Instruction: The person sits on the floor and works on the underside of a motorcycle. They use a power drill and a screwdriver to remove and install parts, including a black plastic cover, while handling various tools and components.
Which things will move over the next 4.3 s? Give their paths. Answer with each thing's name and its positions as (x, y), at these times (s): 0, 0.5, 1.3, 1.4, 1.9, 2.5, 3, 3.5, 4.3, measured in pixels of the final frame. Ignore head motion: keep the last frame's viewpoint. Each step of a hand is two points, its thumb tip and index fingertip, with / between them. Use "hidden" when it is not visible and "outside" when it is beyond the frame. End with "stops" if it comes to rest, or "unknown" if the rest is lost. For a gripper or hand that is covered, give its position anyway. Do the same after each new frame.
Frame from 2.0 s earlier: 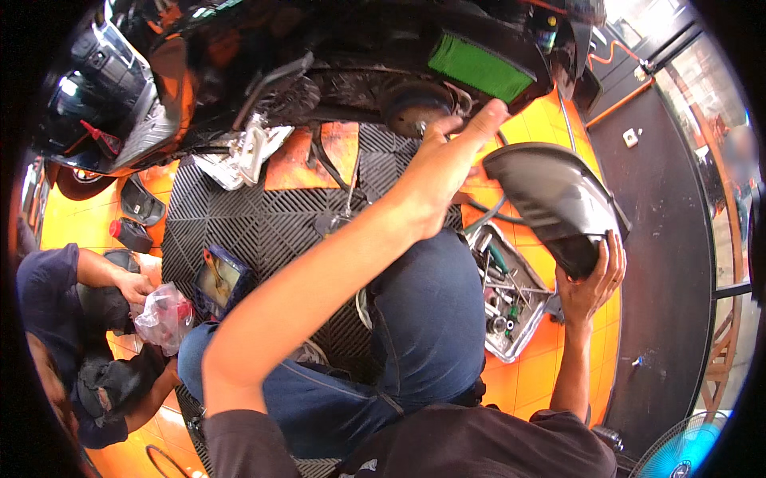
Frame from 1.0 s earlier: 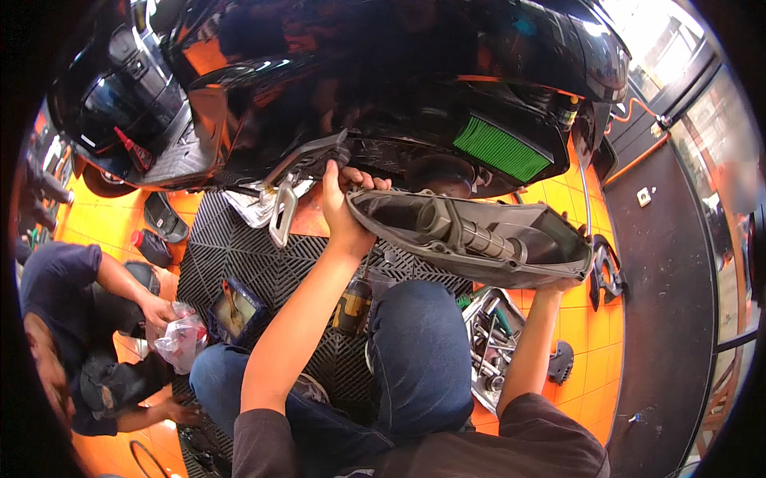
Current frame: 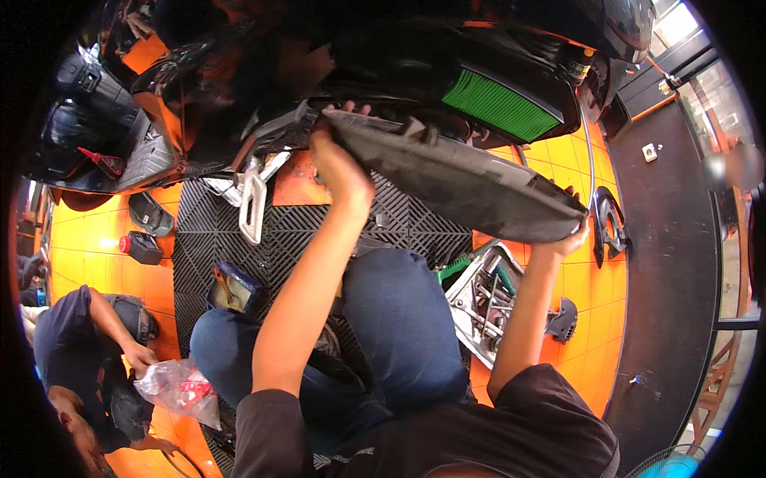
black plastic air filter cover: (455, 179) (475, 119) (468, 105) (468, 107) (469, 104) (469, 107) (468, 108) (459, 99) (456, 98)
left hand: (321, 123)/(334, 105) (352, 95)/(322, 110) (326, 96)/(327, 96) (326, 97)/(327, 98) (320, 103)/(326, 100) (316, 94)/(323, 89) (326, 93)/(322, 86) (329, 90)/(329, 80) (368, 96)/(368, 93)
right hand: (586, 215)/(574, 186) (589, 165)/(572, 144) (594, 147)/(573, 129) (596, 153)/(575, 133) (594, 151)/(579, 126) (591, 153)/(584, 126) (595, 148)/(587, 120) (583, 116)/(586, 96) (488, 139)/(515, 59)

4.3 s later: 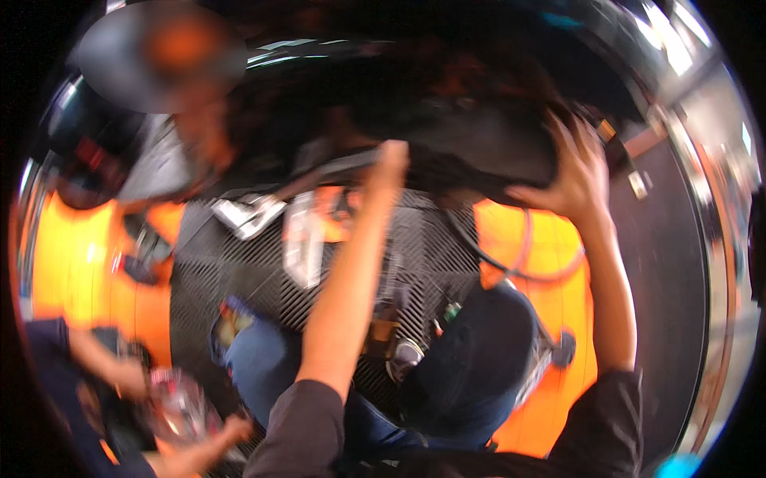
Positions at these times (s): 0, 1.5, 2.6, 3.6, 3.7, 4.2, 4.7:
black plastic air filter cover: (491, 146) (515, 127) (509, 142) (502, 139) (514, 136) (514, 139) (510, 177)
left hand: (400, 136)/(397, 132) (478, 109)/(453, 97) (507, 98)/(488, 90) (487, 91)/(462, 90) (515, 108)/(494, 82) (521, 139)/(495, 81) (538, 127)/(501, 71)
right hand: (522, 187)/(552, 115) (555, 87)/(548, 70) (491, 179)/(541, 90) (491, 172)/(536, 96) (490, 171)/(535, 93) (515, 178)/(547, 100) (525, 164)/(567, 123)

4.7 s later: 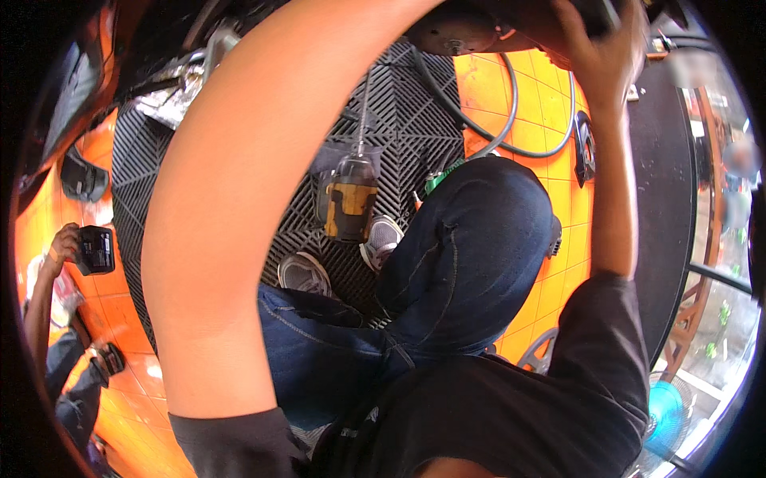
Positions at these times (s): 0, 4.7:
left hand: outside (573, 12)/outside
right hand: (548, 4)/outside (563, 220)/(564, 213)

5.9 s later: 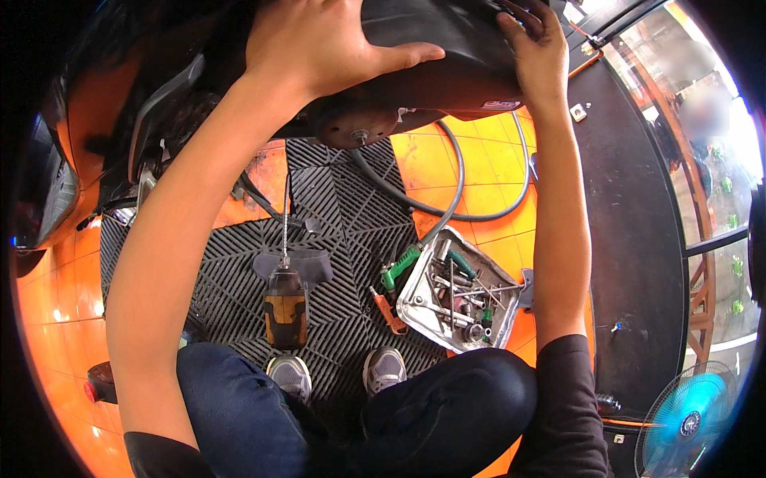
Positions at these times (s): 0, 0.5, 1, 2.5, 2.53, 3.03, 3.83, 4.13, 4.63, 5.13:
black plastic air filter cover: (413, 54) (404, 46) (399, 39) (430, 43) (430, 44) (424, 50) (428, 38) stops
yellow and black cordless drill: (286, 308) (286, 308) (286, 308) (347, 309) (366, 314) (569, 267) (571, 210) (562, 208) (562, 206) (555, 202)
left hand: (428, 56)/outside (424, 54)/outside (413, 57)/outside (481, 79)/outside (480, 79)/outside (475, 83)/outside (484, 85)/outside stops
right hand: (521, 8)/outside (498, 29)/(500, 15) (498, 28)/(506, 18) (339, 285)/(313, 285) (356, 286)/(331, 283) (486, 263)/(502, 227) (489, 212)/(495, 184) (477, 212)/(484, 186) (475, 209)/(483, 182) (472, 206)/(480, 180)

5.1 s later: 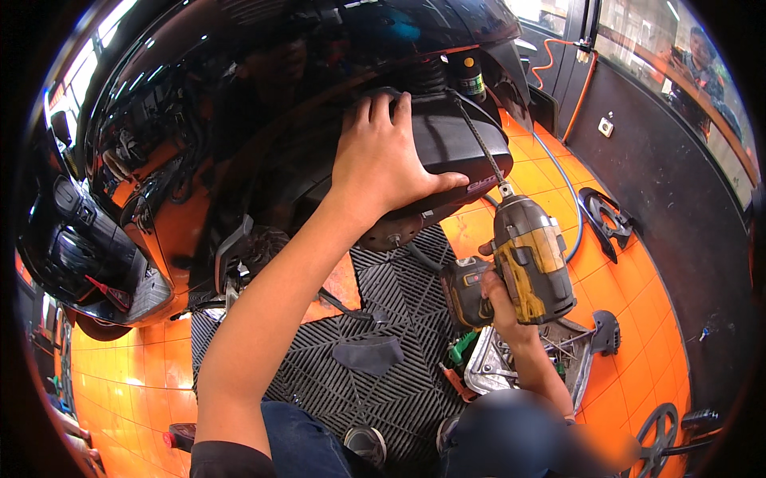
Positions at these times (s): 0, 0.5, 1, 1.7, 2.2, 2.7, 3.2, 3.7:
yellow and black cordless drill: (529, 263) (516, 262) (533, 255) (533, 247) (539, 242) (516, 254) (520, 350) (425, 402)
right hand: (484, 280)/(487, 256) (478, 277)/(477, 259) (492, 270)/(492, 254) (486, 266)/(491, 250) (493, 262)/(501, 243) (478, 270)/(480, 241) (477, 356)/(482, 326) (403, 409)/(410, 384)

